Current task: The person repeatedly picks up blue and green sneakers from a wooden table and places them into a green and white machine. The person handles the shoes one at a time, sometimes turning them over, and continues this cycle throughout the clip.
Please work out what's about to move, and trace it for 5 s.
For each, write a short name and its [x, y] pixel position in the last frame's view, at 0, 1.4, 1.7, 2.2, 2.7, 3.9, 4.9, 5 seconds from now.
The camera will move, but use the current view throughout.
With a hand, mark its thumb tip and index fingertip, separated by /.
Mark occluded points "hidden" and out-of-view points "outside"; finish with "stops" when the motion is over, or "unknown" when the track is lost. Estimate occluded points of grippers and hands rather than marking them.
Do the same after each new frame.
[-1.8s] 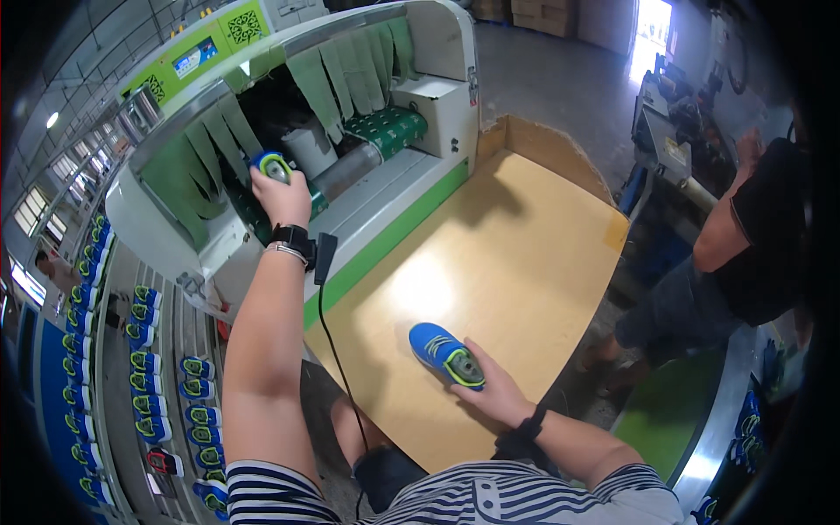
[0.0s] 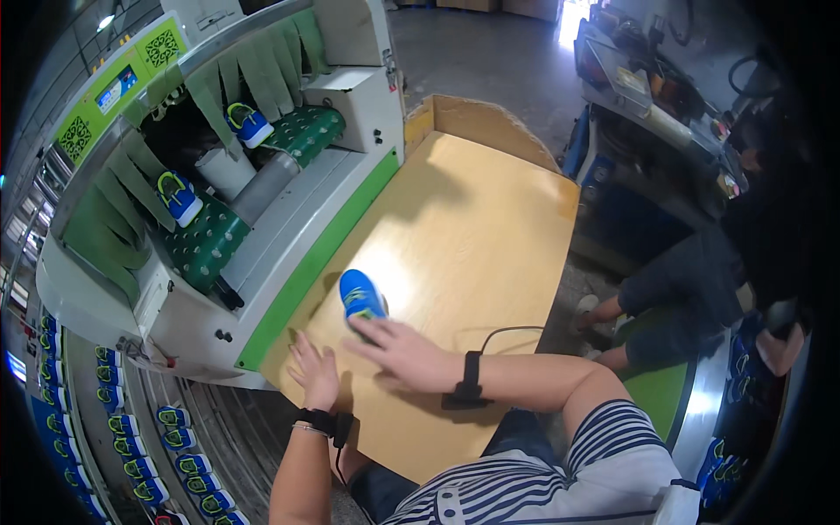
blue and green sneaker: [362, 301] [370, 301] [368, 313] [321, 356] [323, 355] [169, 216] stops
blue and green sneaker: hidden hidden [506, 214] [506, 214] [409, 240] [239, 132] stops
left hand: [335, 351]/[303, 334] [386, 312]/[345, 295] [376, 325]/[340, 303] [348, 366]/[300, 350] [362, 368]/[306, 348] [385, 387]/[336, 355] [393, 419]/[354, 386] [392, 425]/[351, 392]
right hand: [379, 362]/[351, 334] [581, 440]/[583, 438] [564, 375]/[565, 366] [400, 298]/[393, 284] [423, 261]/[432, 225] [481, 385]/[452, 354] [464, 386]/[467, 348] [451, 364]/[455, 330]

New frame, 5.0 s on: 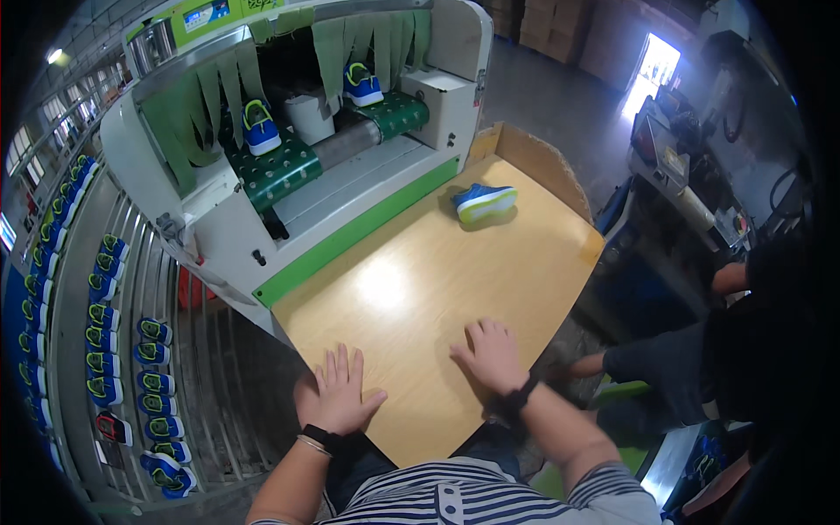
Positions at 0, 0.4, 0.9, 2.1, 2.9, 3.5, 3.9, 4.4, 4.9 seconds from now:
blue and green sneaker: [484, 203] [484, 203] [479, 226] [437, 327] [430, 350] [429, 351] [429, 351] [429, 351] [415, 284]
blue and green sneaker: hidden hidden hidden hidden [447, 217] [442, 220] [499, 319] [466, 322] [460, 358]
right hand: [456, 356]/[468, 327] [467, 236]/[480, 209] [472, 240]/[484, 217] [438, 340]/[450, 307] [428, 339]/[439, 337] [418, 225]/[423, 225] [506, 312]/[516, 285] [452, 350]/[481, 312] [433, 388]/[458, 315]

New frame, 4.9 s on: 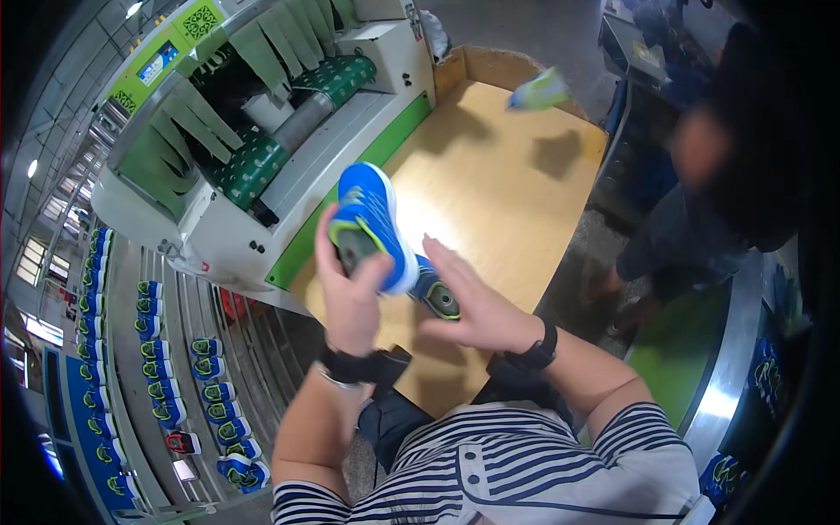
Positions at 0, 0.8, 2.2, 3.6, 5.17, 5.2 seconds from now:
blue and green sneaker: [371, 226] [222, 144] [222, 144] hidden hidden hidden
blue and green sneaker: [433, 289] [318, 71] [297, 67] hidden hidden hidden
blue and green sneaker: [538, 92] [538, 92] [425, 231] [392, 283] stops
left hand: [387, 256]/[345, 206] [371, 256]/[331, 230] [396, 263]/[385, 255] [417, 294]/[384, 271] stops
right hand: [428, 326]/[429, 246] [334, 97]/[338, 54] [428, 243]/[441, 217] [428, 303]/[419, 289] [468, 251]/[441, 261] [468, 252]/[440, 262]

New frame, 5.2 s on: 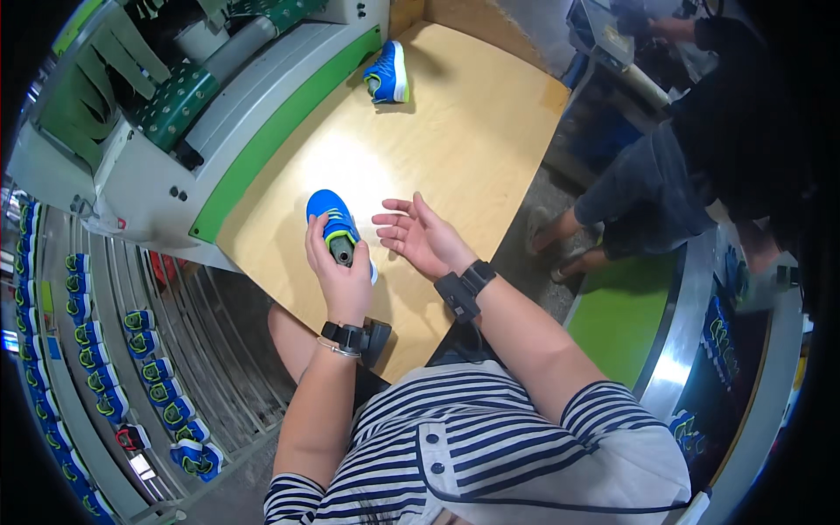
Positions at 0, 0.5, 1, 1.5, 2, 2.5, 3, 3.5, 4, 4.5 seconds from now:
blue and green sneaker: [337, 232] [337, 231] [337, 231] [338, 230] [335, 222] [338, 224] [160, 64] [149, 62] stops
blue and green sneaker: [388, 75] [388, 75] [388, 75] [388, 75] [394, 62] [365, 167] outside outside stops
blue and green sneaker: hidden [444, 72] [444, 72] [444, 72] [444, 72] [444, 72] [444, 72] [461, 76] [337, 218] [346, 222]
blue and green sneaker: hidden hidden hidden hidden hidden hidden hidden [659, 135] [659, 135] [375, 99]
left hand: [359, 244]/[326, 217] [357, 244]/[324, 216] [357, 245]/[324, 216] [360, 248]/[328, 219] [364, 255]/[336, 225] [380, 269]/[343, 219] [167, 69]/[138, 60] [330, 232]/[296, 192] [332, 211]/[319, 196] [335, 214]/[325, 197]
right hand: [418, 193]/[387, 204] [417, 193]/[385, 205] [416, 194]/[384, 206] [361, 175]/[354, 161] [389, 100]/[384, 61] [386, 207]/[391, 151] outside [430, 93]/[446, 65] [342, 245]/[331, 202] [357, 106]/[371, 90]

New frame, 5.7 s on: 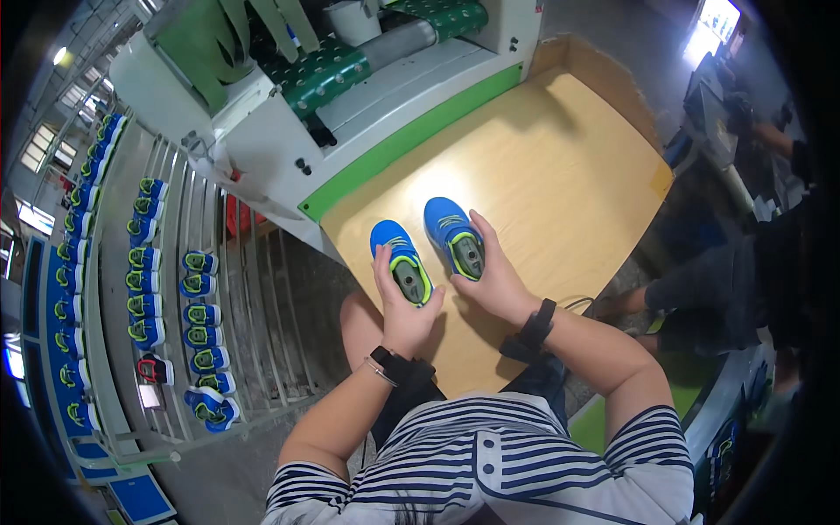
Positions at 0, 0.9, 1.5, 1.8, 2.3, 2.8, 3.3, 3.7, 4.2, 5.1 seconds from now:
blue and green sneaker: [402, 264] [314, 32] [314, 32] [314, 32] [314, 32] [314, 32] hidden hidden hidden hidden
blue and green sneaker: [454, 239] outside outside outside outside outside hidden hidden hidden hidden
blue and green sneaker: hidden [566, 125] [549, 170] [505, 194] [472, 259] stops
blue and green sneaker: hidden hidden hidden hidden hidden hidden hidden [728, 236] [728, 236] [517, 144]
left hand: [438, 290]/[387, 252] [384, 101]/[319, 64] [433, 270]/[409, 227] [417, 258]/[399, 213] [419, 257]/[395, 214] [422, 254]/[397, 209] [422, 251]/[399, 208] [422, 255]/[400, 209] [422, 267]/[400, 218] [436, 278]/[409, 225]
right hand: [456, 275]/[472, 213] [443, 57]/[440, 21] [574, 150]/[573, 153] [475, 172]/[466, 178] [484, 273]/[480, 252] [472, 308]/[481, 249] [471, 308]/[478, 245] [471, 310]/[478, 248] [485, 316]/[495, 257] [534, 177]/[544, 164]

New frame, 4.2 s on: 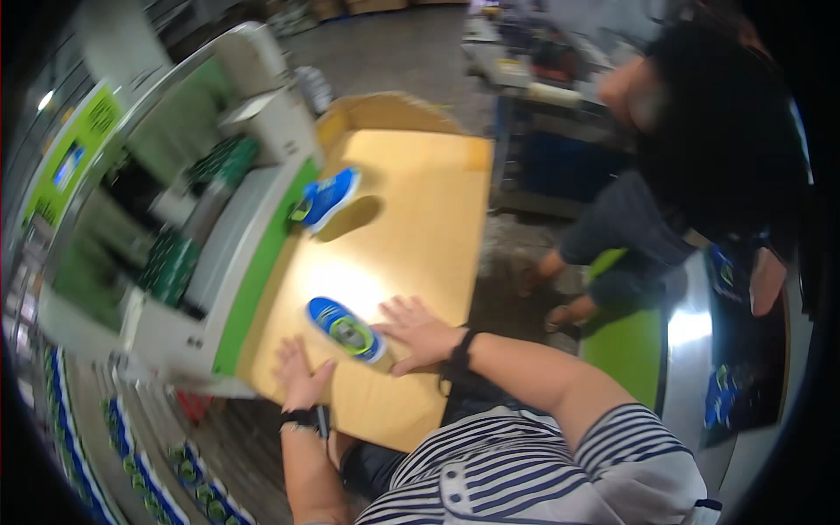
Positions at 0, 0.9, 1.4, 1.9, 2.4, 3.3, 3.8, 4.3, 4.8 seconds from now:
blue and green sneaker: [328, 199] [337, 225] [407, 281] [357, 323] stops
blue and green sneaker: hidden hidden hidden hidden [393, 116] [393, 116] [359, 138] [397, 241] [418, 276]
left hand: [333, 366]/[294, 339] [345, 368]/[302, 341] [345, 364]/[302, 337] [345, 380]/[301, 336] [342, 378]/[301, 337] [348, 383]/[303, 343] unknown
right hand: [398, 373]/[375, 324] [368, 242]/[371, 226] [419, 289]/[423, 258] [373, 348]/[360, 299] [369, 352]/[364, 303] [372, 258]/[380, 239] [360, 163]/[392, 148] [438, 276]/[431, 236] [474, 301]/[473, 263]

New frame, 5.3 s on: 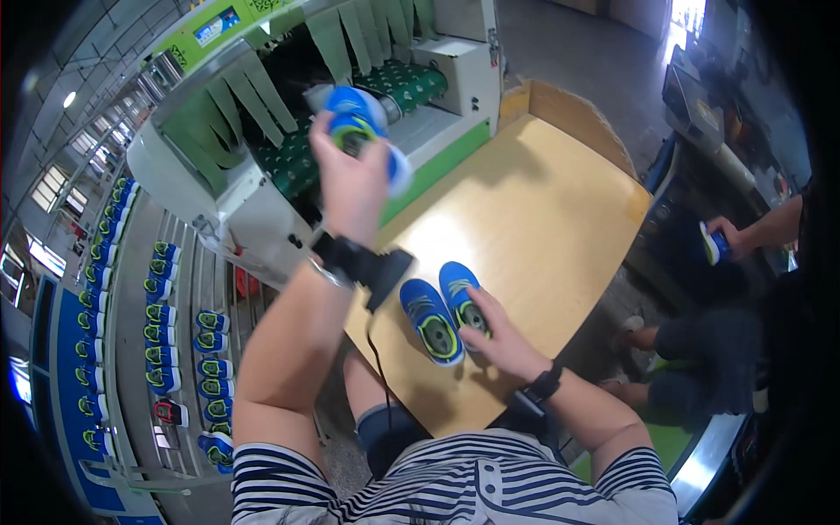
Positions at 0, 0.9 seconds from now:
blue and green sneaker: [465, 301] [364, 78]
blue and green sneaker: [364, 134] [269, 149]
left hand: [384, 142]/[335, 118] [416, 307]/[419, 288]
right hand: [464, 334]/[472, 291] [400, 103]/[400, 78]

